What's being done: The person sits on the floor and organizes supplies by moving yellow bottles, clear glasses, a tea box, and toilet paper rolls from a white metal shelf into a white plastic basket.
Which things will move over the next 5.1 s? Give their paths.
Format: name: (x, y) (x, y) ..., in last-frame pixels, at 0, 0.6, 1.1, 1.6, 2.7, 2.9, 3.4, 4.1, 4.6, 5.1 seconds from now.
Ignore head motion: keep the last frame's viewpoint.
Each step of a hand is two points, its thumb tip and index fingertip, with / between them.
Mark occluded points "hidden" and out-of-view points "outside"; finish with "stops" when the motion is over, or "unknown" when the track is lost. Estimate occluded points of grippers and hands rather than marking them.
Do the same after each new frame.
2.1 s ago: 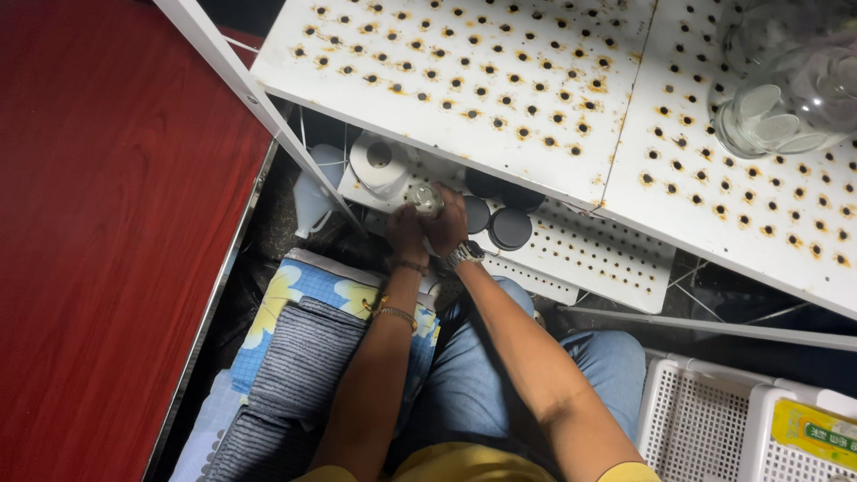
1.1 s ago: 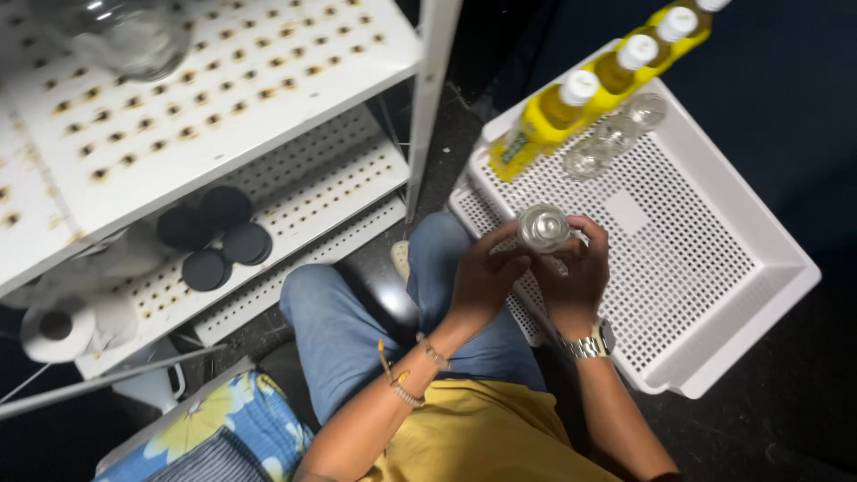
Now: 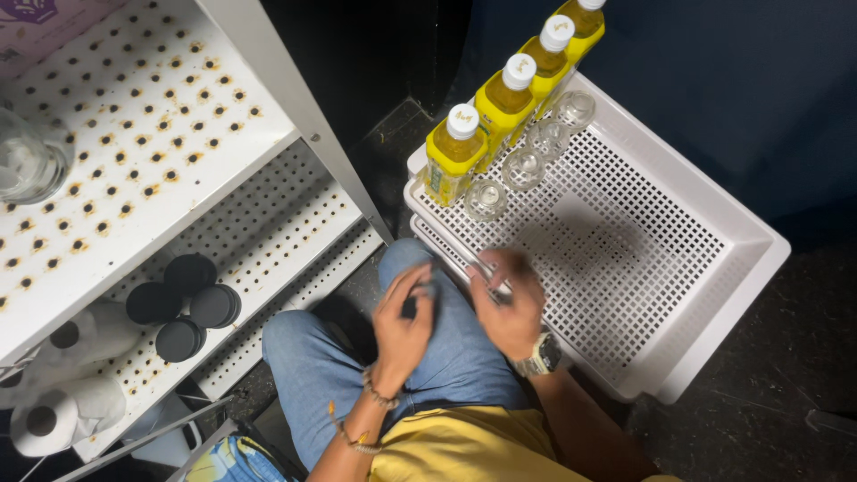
large clear glass: (24, 161) (24, 161) (24, 161) (45, 161) (595, 196) (601, 183) (605, 154) (591, 141) stops
left hand: (421, 302)/(430, 270) (245, 345)/(237, 332) outside outside (587, 262)/(567, 202) (600, 246)/(572, 188) (605, 242)/(583, 187) (401, 262)/(409, 248) outside outside
right hand: (466, 269)/(476, 273) (249, 346)/(233, 332) (17, 216)/(10, 103) (59, 230)/(62, 120) (580, 229)/(630, 186) (587, 210)/(636, 167) (589, 194)/(641, 150) (395, 270)/(390, 250) (4, 166)/outside outside

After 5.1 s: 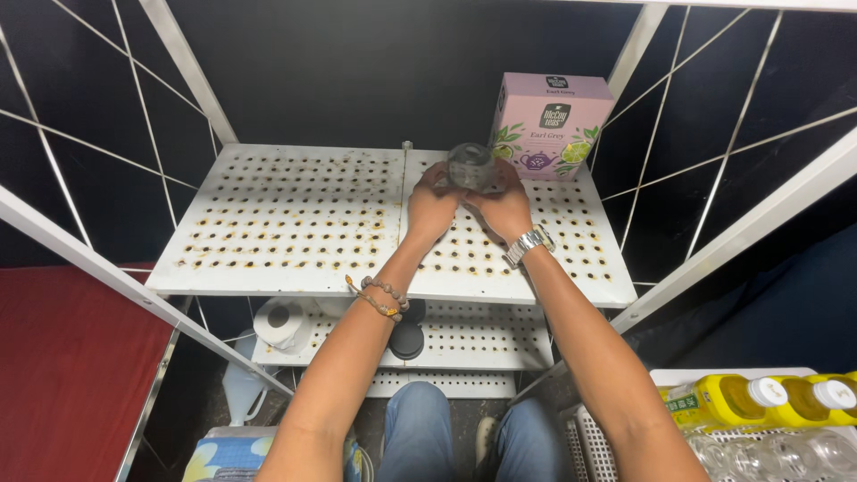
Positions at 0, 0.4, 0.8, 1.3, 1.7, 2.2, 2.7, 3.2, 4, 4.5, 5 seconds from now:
large clear glass: (470, 169) (473, 171) (512, 228) outside outside outside outside stops
pink Earl Grey tea box: (549, 127) (549, 127) (549, 127) (549, 127) (549, 127) (549, 127) (549, 127) (549, 127) (534, 120) (517, 195) (522, 240)
left hand: (464, 194)/(441, 168) (462, 184)/(446, 168) (494, 256)/(477, 232) outside outside outside outside (524, 396)/(543, 386) (511, 169)/(486, 122) (462, 228)/(436, 171) (464, 269)/(454, 233)
right hand: (465, 193)/(502, 164) (460, 196)/(506, 168) (499, 276)/(552, 232) outside outside outside outside (562, 408)/(573, 384) (544, 148)/(588, 105) (547, 223)/(580, 191) (562, 289)/(587, 248)

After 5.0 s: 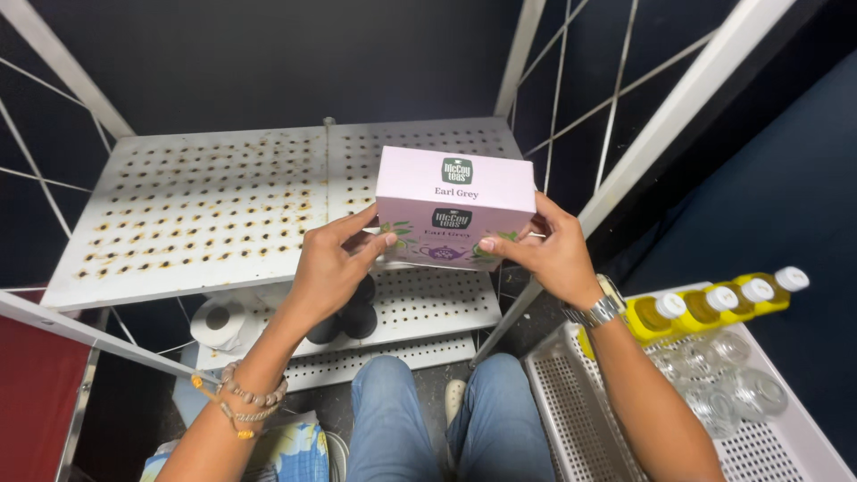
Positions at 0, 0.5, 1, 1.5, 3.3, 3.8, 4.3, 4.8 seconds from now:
pink Earl Grey tea box: (453, 210) (743, 385) (832, 478) (825, 474) hidden hidden hidden outside
white toilet paper roll: hidden hidden hidden hidden outside outside outside (765, 357)
left hand: (393, 247)/(378, 212) (669, 418)/(683, 335) outside/(836, 435) outside/(836, 429) outside outside outside (666, 386)/(673, 330)
right hand: (490, 253)/(510, 210) (790, 464)/outside outside outside outside outside outside (692, 404)/(832, 326)

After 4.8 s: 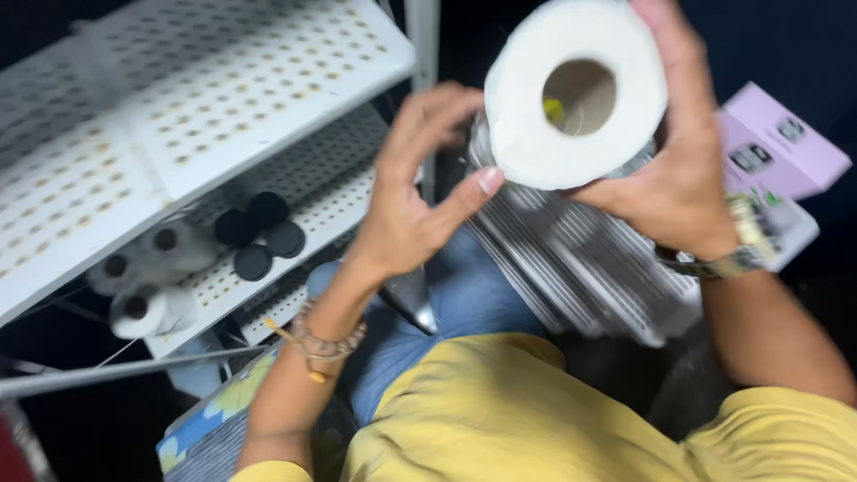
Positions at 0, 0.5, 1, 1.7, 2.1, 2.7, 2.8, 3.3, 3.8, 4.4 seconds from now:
white toilet paper roll: (576, 96) (664, 199) (664, 194) (664, 206) (664, 202) (657, 194) stops
left hand: (495, 183)/(485, 115) (630, 239)/(615, 199) (630, 230)/(619, 194) (638, 239)/(621, 204) (642, 234)/(621, 202) (532, 273)/(539, 251) (485, 265)/(490, 247) (114, 235)/(108, 213) unknown
right hand: (542, 185)/(642, 19) (625, 234)/(705, 180) (626, 224)/(705, 177) (633, 232)/(710, 189) (638, 232)/(709, 195) (627, 240)/(642, 228) (583, 235)/(589, 225) (299, 140)/(291, 115) unknown

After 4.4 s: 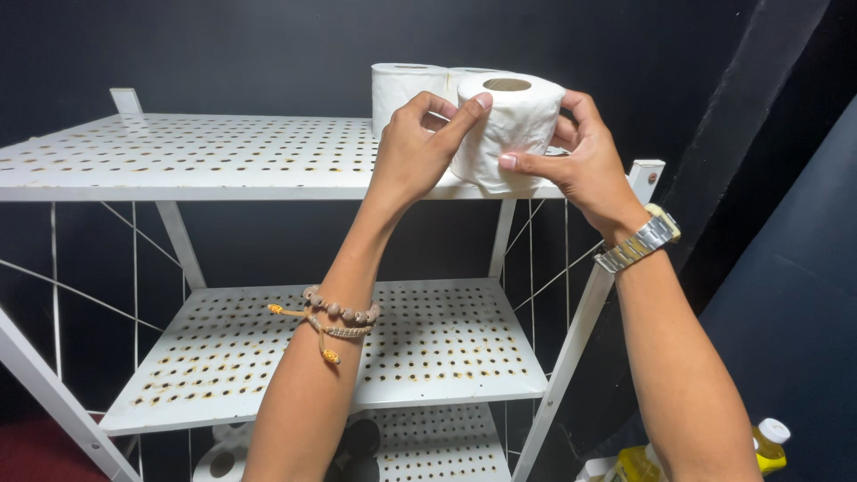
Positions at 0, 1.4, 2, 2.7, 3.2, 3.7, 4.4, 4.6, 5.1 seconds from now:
white toilet paper roll: (506, 131) outside outside hidden hidden hidden hidden hidden outside
white toilet paper roll: (403, 94) hidden hidden hidden (404, 106) (374, 99) (385, 117) (442, 159) outside
left hand: (486, 104)/(458, 134) outside outside (606, 346)/(616, 325) (369, 93)/(356, 119) (376, 71)/(348, 72) (345, 45)/(332, 111) (396, 127)/(411, 133) outside
right hand: (505, 169)/(536, 107) outside outside (677, 339)/(688, 333) (423, 96)/(457, 60) (379, 103)/(395, 81) (392, 163)/(417, 62) (449, 232)/(466, 93) outside

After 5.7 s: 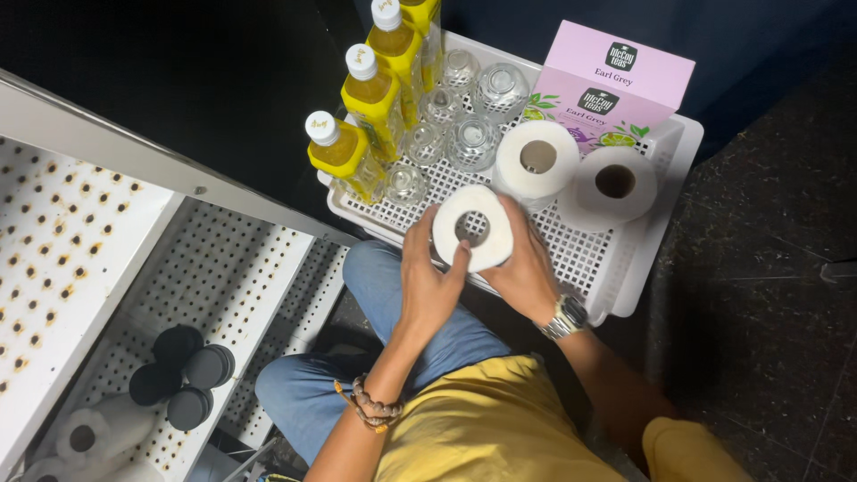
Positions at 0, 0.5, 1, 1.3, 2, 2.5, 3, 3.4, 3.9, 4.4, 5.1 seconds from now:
white toilet paper roll: (473, 230) (455, 204) (457, 188) stops
white toilet paper roll: hidden hidden hidden hidden hidden hidden hidden (162, 52) (557, 246) (523, 227) (512, 215)
left hand: (466, 253)/(437, 214) (450, 229)/(418, 198) (177, 283)/(151, 258) unknown
right hand: (472, 264)/(498, 197) (459, 245)/(489, 183) (403, 250)/(410, 222) unknown

